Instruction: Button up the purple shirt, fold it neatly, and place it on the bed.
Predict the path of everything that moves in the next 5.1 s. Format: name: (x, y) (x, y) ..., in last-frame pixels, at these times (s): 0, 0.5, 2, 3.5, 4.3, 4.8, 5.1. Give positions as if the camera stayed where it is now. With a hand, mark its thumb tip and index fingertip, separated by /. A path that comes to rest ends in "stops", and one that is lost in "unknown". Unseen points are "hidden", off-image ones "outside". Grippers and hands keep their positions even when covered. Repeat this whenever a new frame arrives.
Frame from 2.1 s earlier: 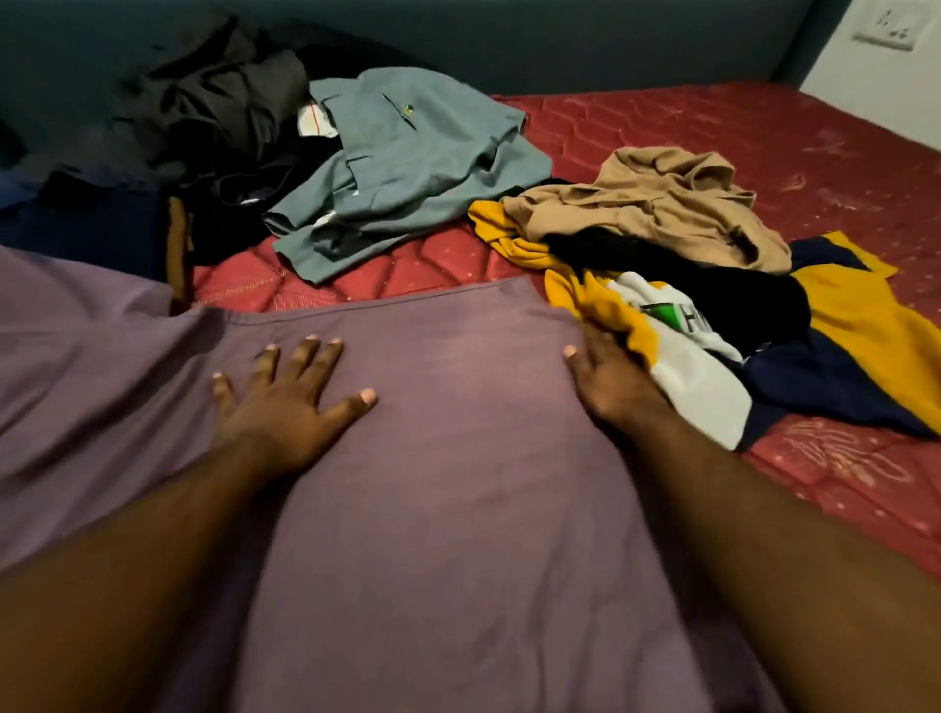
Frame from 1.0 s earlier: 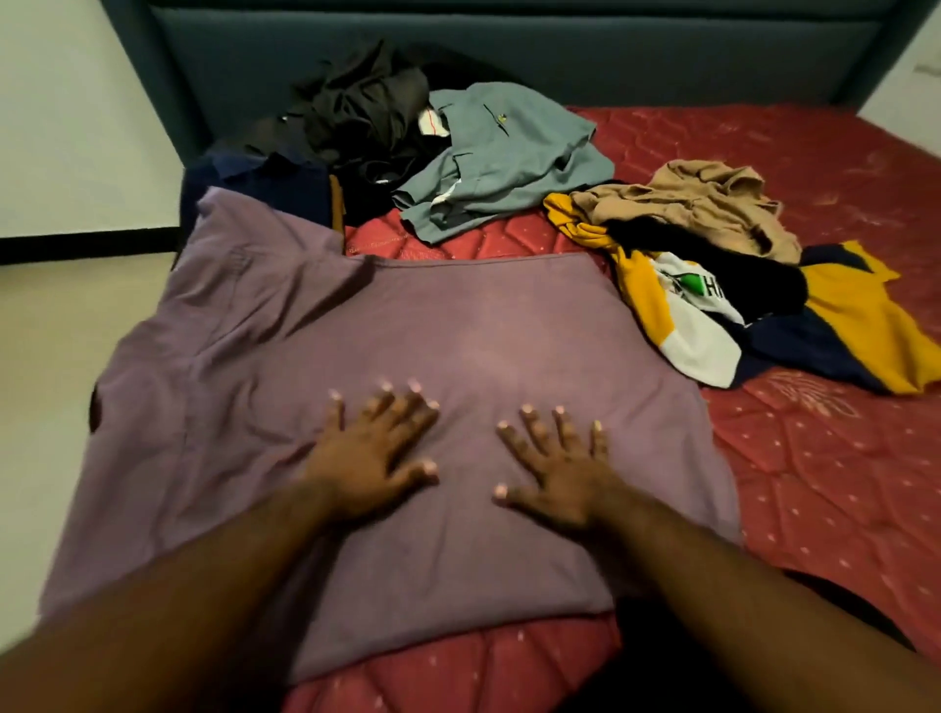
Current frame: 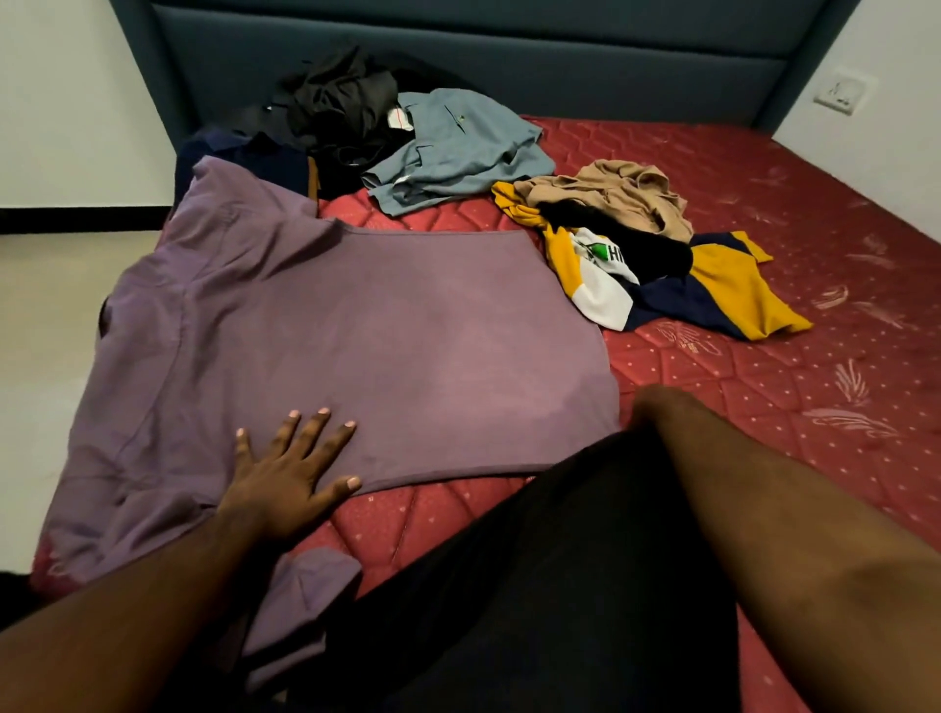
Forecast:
purple shirt: (338, 360) (337, 348) (309, 349) (341, 335) (356, 299) stops
left hand: (355, 475)/(348, 416) (389, 440)/(380, 389) (64, 380)/(65, 419) (259, 432)/(279, 417) (306, 337)/(295, 331) (445, 382)/(434, 341) (432, 387)/(418, 343)
right hand: (620, 420)/(636, 405) (523, 419)/(548, 423) (231, 384)/(250, 344) (523, 393)/(519, 381) (519, 325)/(522, 318) (578, 374)/(595, 372) (617, 354)/(614, 344)

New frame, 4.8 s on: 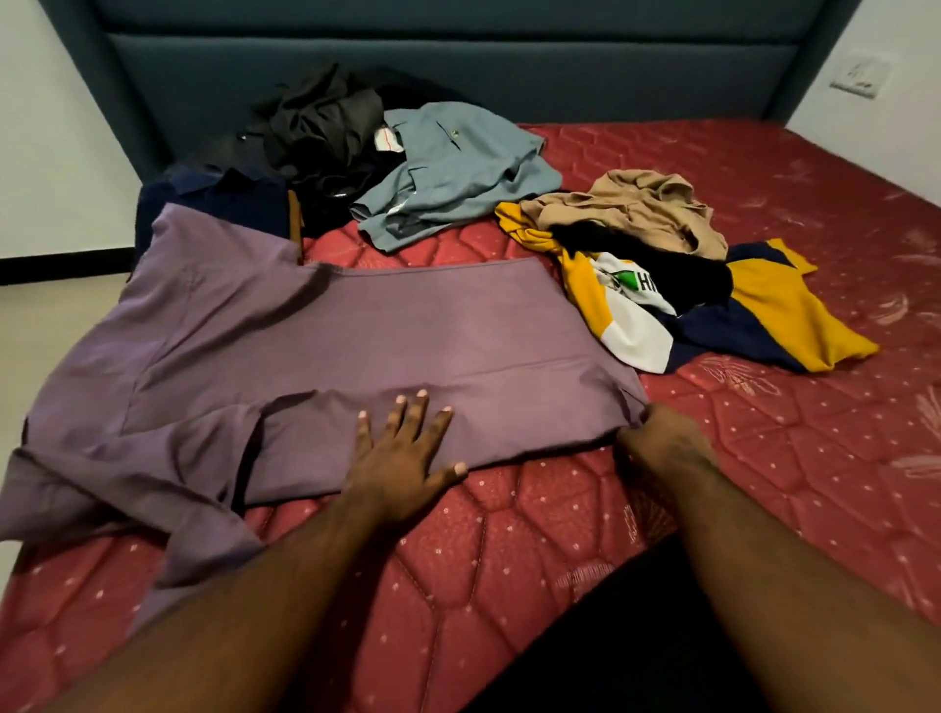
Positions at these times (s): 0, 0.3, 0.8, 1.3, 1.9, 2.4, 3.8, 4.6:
purple shirt: (346, 368) (353, 364) (345, 362) (336, 368) (276, 408) (212, 402) (298, 387) (338, 372)
left hand: (466, 466)/(447, 407) (450, 474)/(428, 413) (447, 481)/(427, 419) (338, 483)/(323, 450) (67, 493)/(65, 508) (3, 501)/outside (135, 504)/(124, 437) (412, 449)/(407, 401)
right hand: (623, 439)/(641, 432) (669, 412)/(661, 397) (566, 413)/(580, 394) (464, 432)/(486, 389) (274, 551)/(262, 552) (99, 304)/(87, 285) (205, 536)/(219, 461) (510, 418)/(521, 371)

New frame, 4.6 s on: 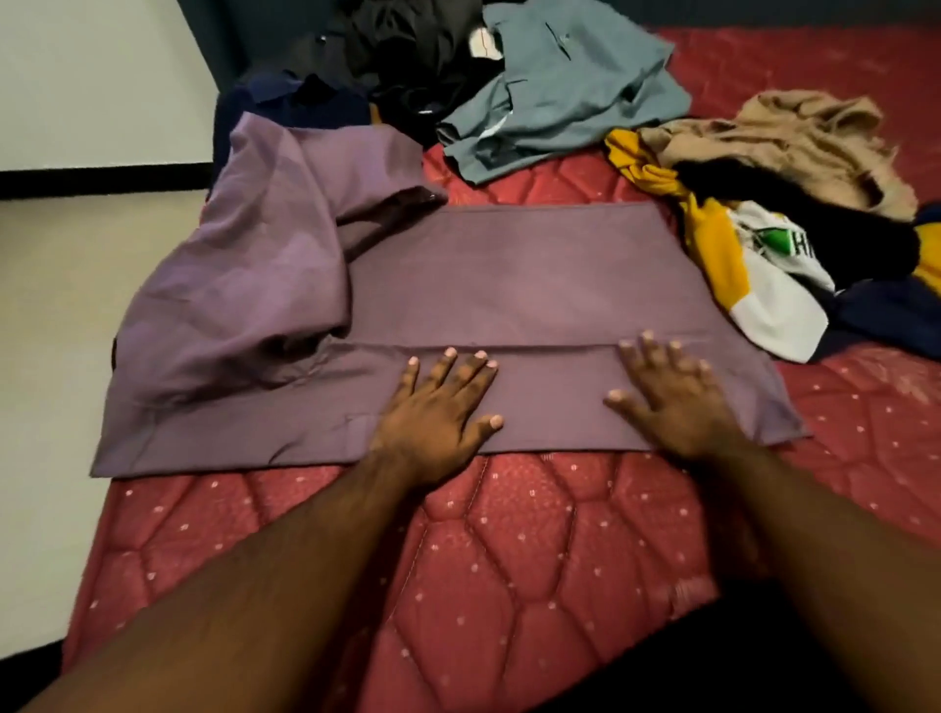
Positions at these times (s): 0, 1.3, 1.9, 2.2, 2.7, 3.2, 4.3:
purple shirt: (419, 323) (427, 318) (430, 410) (442, 460) (430, 427) (432, 424) (445, 416)
left hand: (498, 420)/(492, 363) (267, 463)/(263, 423) (225, 616)/(247, 556) (251, 636)/(246, 589) (495, 526)/(475, 524) (529, 544)/(523, 480) (599, 563)/(574, 462)
right hand: (611, 398)/(625, 340) (641, 437)/(629, 381) (687, 488)/(701, 462) (704, 522)/(718, 473) (715, 433)/(708, 405) (584, 453)/(579, 408) (721, 562)/(662, 456)

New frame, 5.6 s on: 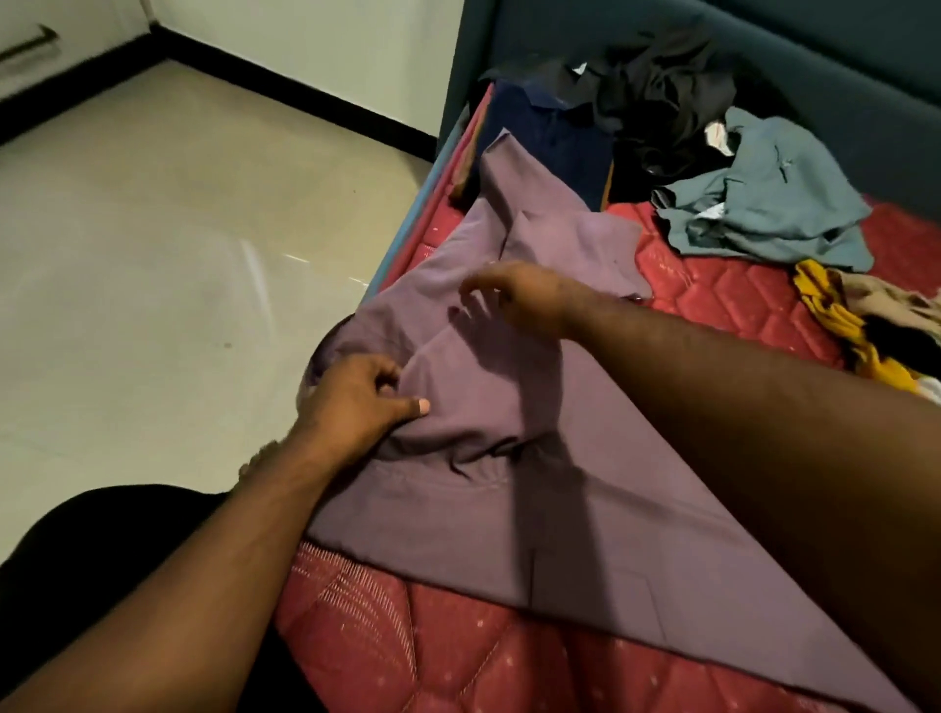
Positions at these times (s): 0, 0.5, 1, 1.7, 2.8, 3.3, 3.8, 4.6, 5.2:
purple shirt: (559, 448) (585, 437) (607, 459) (668, 490) (629, 462) (622, 451) (623, 460) (663, 465) (644, 468)
left hand: (429, 403)/(396, 405) (426, 406)/(402, 405) (377, 408)/(383, 401) (469, 533)/(500, 465) (539, 583)/(574, 550) (559, 605)/(575, 542) (590, 624)/(594, 567) (566, 456)/(547, 450) (498, 444)/(486, 416)
right hand: (481, 298)/(467, 294) (546, 281)/(525, 261) (799, 381)/(788, 374) outside (881, 647)/(904, 612) unknown

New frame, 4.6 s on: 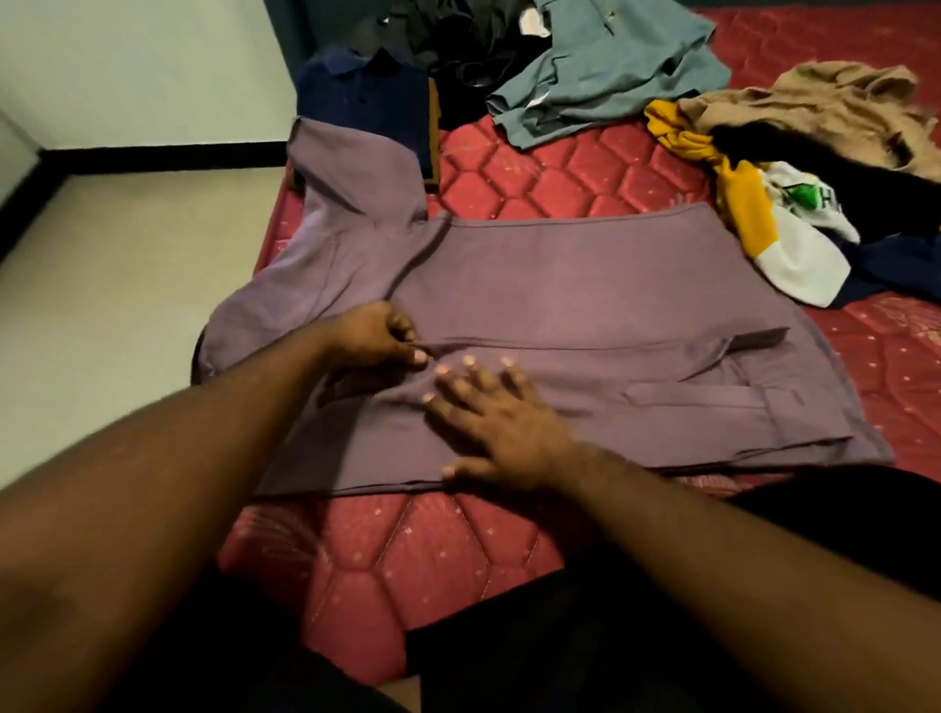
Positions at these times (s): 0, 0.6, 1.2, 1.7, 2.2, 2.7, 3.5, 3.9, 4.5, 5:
purple shirt: (500, 338) (473, 345) (474, 349) (489, 343) (474, 349) (477, 346) (478, 387) (481, 372) (485, 370) (470, 365)
left hand: (423, 364)/(406, 365) (346, 374)/(334, 357) (377, 432)/(384, 382) (367, 395)/(333, 339) (360, 451)/(339, 377) (339, 495)/(354, 447) (272, 522)/(270, 496) (498, 452)/(491, 408) (462, 285)/(453, 251) (424, 247)/(398, 230)
right hand: (444, 474)/(434, 403) (394, 488)/(376, 435) (557, 390)/(583, 339) (631, 357)/(665, 316) (601, 429)/(621, 340) (614, 479)/(564, 409) (652, 508)/(655, 458) (662, 414)/(661, 379) (655, 271)/(654, 251) (646, 250)/(644, 232)

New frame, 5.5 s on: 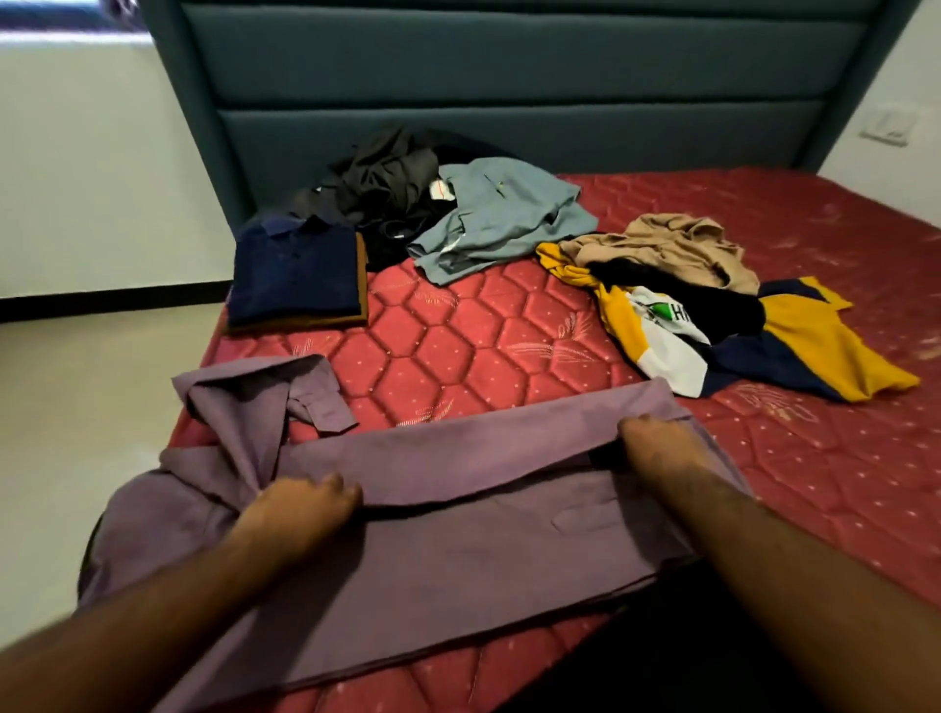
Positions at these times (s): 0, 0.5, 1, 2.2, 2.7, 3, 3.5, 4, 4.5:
purple shirt: (397, 522) (408, 533) (432, 541) (359, 561) (334, 520) (351, 548) (366, 549) (353, 574) (416, 539)
left hand: (317, 536)/(328, 505) (436, 503)/(419, 469) (516, 462)/(503, 429) (185, 478)/(149, 446) (195, 492)/(185, 462) (120, 472)/(130, 479) (148, 512)/(115, 484) (113, 566)/(101, 502) (248, 539)/(256, 566)
right hand: (635, 436)/(630, 431) (612, 456)/(606, 418) (570, 417)/(599, 387) (253, 401)/(280, 377) (186, 605)/(186, 598) (223, 538)/(274, 568) (230, 574)/(237, 525) (110, 699)/(109, 660) (487, 494)/(519, 506)

